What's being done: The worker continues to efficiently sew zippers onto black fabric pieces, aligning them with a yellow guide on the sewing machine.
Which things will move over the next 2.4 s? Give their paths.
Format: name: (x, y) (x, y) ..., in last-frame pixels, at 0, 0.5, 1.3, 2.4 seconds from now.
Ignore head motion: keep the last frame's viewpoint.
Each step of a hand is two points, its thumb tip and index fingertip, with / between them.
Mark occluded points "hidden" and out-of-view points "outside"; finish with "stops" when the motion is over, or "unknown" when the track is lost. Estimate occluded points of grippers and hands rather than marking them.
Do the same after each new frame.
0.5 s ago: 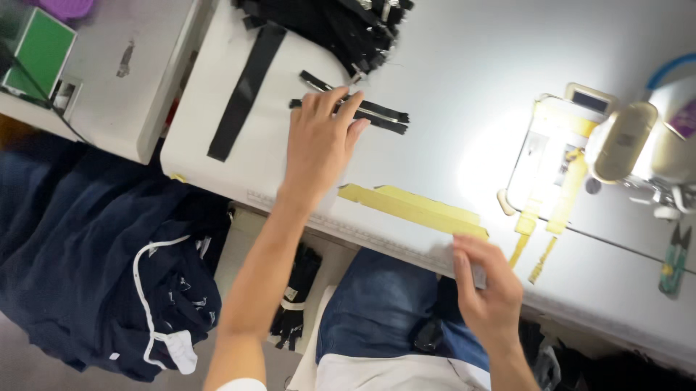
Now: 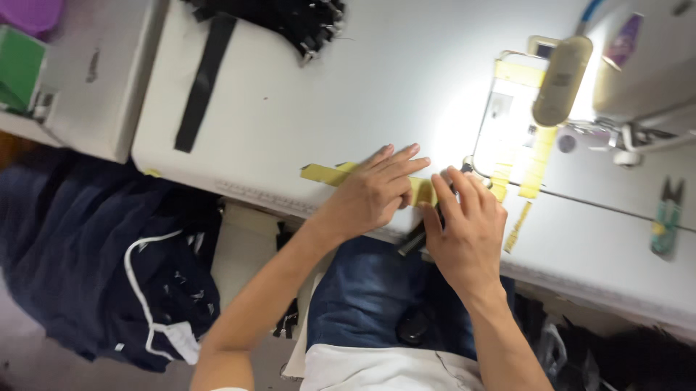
black zipper: (432, 220) (404, 167) (390, 156) (399, 158)
black fabric strip: (204, 84) (206, 64) (188, 50) hidden
left hand: (405, 197)/(402, 206) (203, 92)/(195, 89) (178, 80)/(177, 86) (476, 316)/(466, 319)
right hand: (431, 207)/(441, 185) (426, 142)/(456, 130) (399, 206)/(411, 184) (475, 329)/(483, 326)

